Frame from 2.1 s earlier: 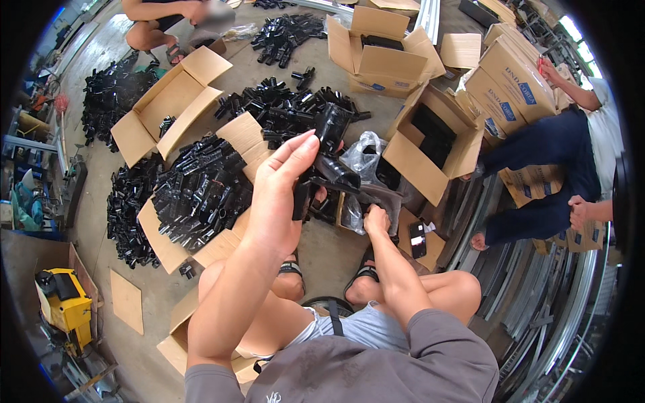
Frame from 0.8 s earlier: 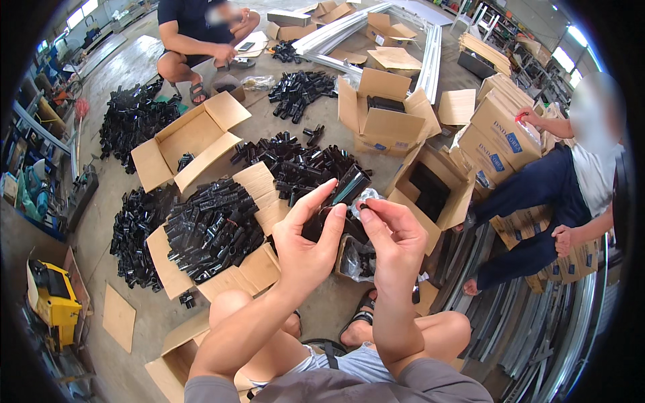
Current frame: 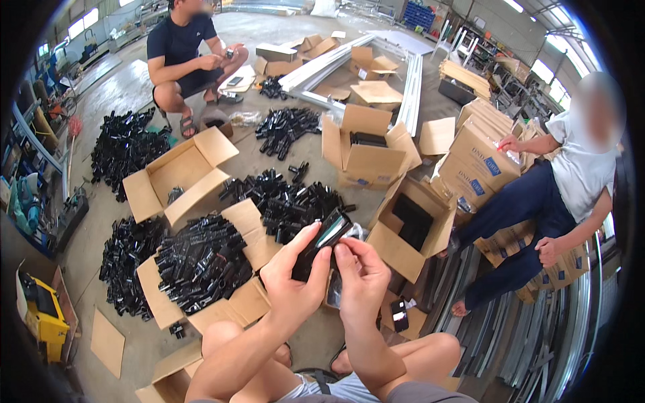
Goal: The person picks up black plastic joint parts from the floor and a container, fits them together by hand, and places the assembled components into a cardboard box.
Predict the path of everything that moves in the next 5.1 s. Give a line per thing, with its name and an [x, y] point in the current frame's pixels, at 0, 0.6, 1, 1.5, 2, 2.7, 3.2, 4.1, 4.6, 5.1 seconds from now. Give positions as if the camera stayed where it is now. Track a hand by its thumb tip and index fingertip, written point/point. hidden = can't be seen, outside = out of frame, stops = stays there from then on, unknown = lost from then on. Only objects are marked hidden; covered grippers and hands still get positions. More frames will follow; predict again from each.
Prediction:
black multi-way pipe joint: [322, 242] [333, 245] [337, 245] [343, 246] [346, 249] [339, 248] [335, 243] [337, 240] [353, 254] [360, 248]
left hand: [326, 250]/[315, 226] [335, 255]/[326, 230] [336, 256]/[329, 230] [340, 257]/[334, 232] [344, 260]/[338, 235] [337, 256]/[329, 230] [335, 253]/[326, 226] [341, 252]/[329, 225] [353, 279]/[354, 263] [364, 283]/[362, 257]
right hand: [338, 250]/[340, 240] [349, 246]/[344, 242] [351, 251]/[347, 245] [359, 246]/[349, 246] [359, 254]/[354, 249] [359, 249]/[353, 245] [352, 247]/[347, 243] [360, 244]/[346, 241] [392, 230]/[371, 244] [399, 231]/[380, 243]

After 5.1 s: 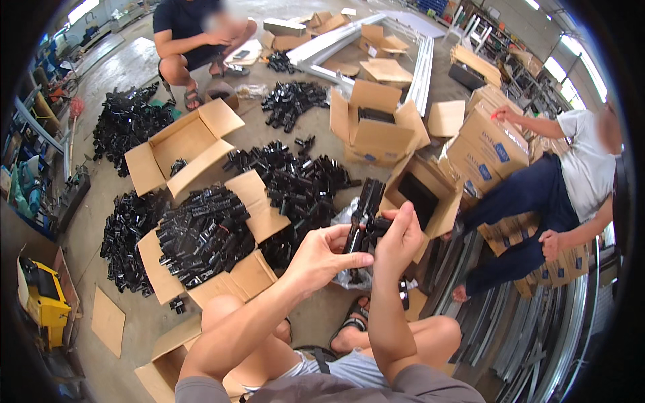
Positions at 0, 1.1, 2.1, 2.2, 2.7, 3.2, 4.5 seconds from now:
black multi-way pipe joint: [367, 222] [335, 210] [347, 224] [346, 222] [343, 224] [337, 224] [321, 229]
left hand: [370, 260]/[369, 232] [320, 231]/[317, 204] [333, 242]/[331, 219] [331, 240]/[329, 218] [329, 240]/[328, 218] [321, 240]/[320, 217] [322, 240]/[322, 218]
right hand: [408, 206]/[388, 218] [364, 235]/[369, 230] [366, 226]/[368, 230] [369, 231]/[368, 238] [359, 250]/[358, 245] [392, 227]/[386, 223] [332, 230]/[331, 221]

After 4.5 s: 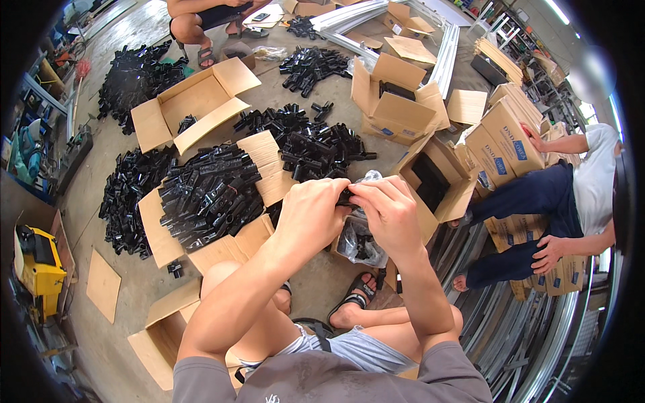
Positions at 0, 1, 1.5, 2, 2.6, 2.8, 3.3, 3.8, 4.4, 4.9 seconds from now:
black multi-way pipe joint: [346, 196] [351, 193] [339, 150] [331, 135] [345, 143] [361, 148] [359, 148] [370, 148] [380, 152] [384, 153]
left hand: [345, 209]/[347, 185] [345, 208]/[348, 183] [323, 155]/[327, 151] [310, 148]/[329, 145] [328, 157]/[346, 153] [341, 162]/[356, 157] [343, 168]/[345, 149] [355, 175]/[346, 142] [365, 178]/[355, 144] [365, 179]/[355, 145]
right hand: [358, 198]/[358, 189] [358, 204]/[358, 192] [371, 234]/[369, 235] [358, 250]/[357, 250] [372, 210]/[373, 205] [385, 195]/[389, 188] [358, 176]/[368, 166] [368, 177]/[375, 167] [381, 180]/[377, 169] [382, 179]/[378, 171]

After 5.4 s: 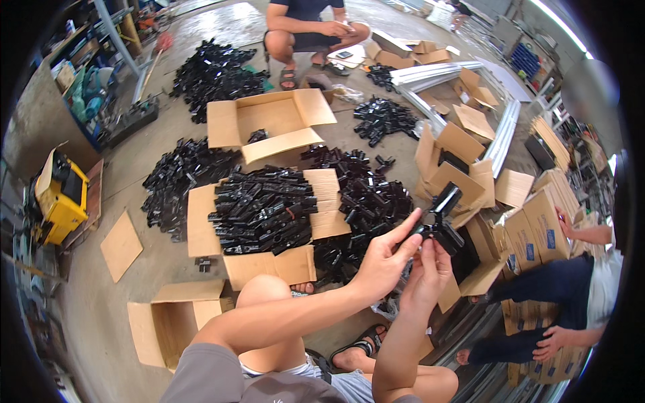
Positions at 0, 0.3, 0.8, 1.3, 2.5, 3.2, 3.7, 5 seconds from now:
black multi-way pipe joint: [436, 222] [436, 220] [432, 221] [429, 220] [433, 219] [435, 223] [428, 214] [418, 230]
left hand: [418, 239]/[417, 211] [417, 239]/[415, 211] [417, 240]/[415, 211] [415, 238]/[412, 207] [417, 237]/[415, 208] [420, 237]/[418, 208] [415, 227]/[416, 205] [409, 249]/[415, 219]
right hand: [427, 245]/[430, 235] [426, 247]/[431, 237] [425, 244]/[427, 238] [421, 243]/[424, 237] [421, 242]/[424, 235] [426, 239]/[427, 232] [435, 244]/[446, 237] [429, 239]/[426, 235]

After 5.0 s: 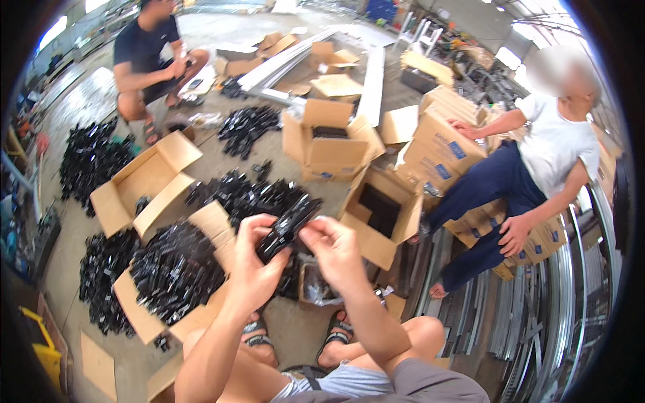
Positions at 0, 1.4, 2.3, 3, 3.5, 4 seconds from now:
black multi-way pipe joint: [287, 228] [295, 238] hidden hidden hidden hidden
left hand: [287, 250]/[276, 221] [292, 249]/[287, 233] [241, 232]/[229, 220] [218, 219]/[217, 228] [193, 217]/[192, 216] [139, 229]/[135, 232]
right hand: [305, 229]/[302, 226] [322, 235]/[315, 231] [280, 281]/[281, 281] [353, 271]/[344, 281] [278, 304]/[279, 297] [291, 287]/[290, 281]

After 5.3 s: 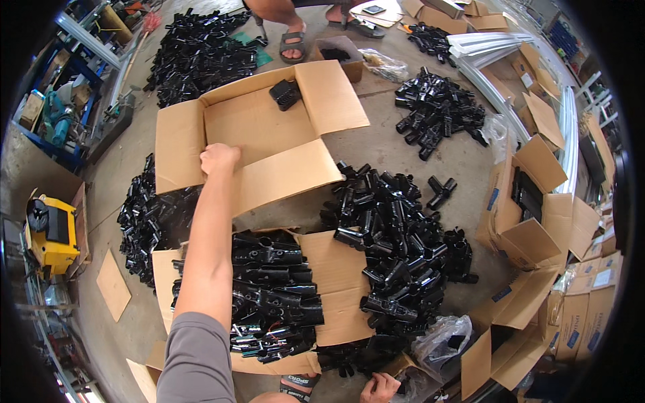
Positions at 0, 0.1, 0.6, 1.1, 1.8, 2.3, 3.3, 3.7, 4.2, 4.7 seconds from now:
cardboard divider sheet: [258, 126] [259, 124] [254, 111] [274, 95] [261, 102] [255, 113] [289, 76] [280, 91] stops
left hand: [241, 147]/[213, 152] [238, 149]/[216, 155] [216, 102]/[223, 114] [276, 102]/[274, 95] [293, 137]/[258, 128] [246, 146]/[219, 149] [315, 138]/[289, 121] [297, 138]/[279, 124] [294, 141]/[282, 132] [290, 141]/[283, 129]

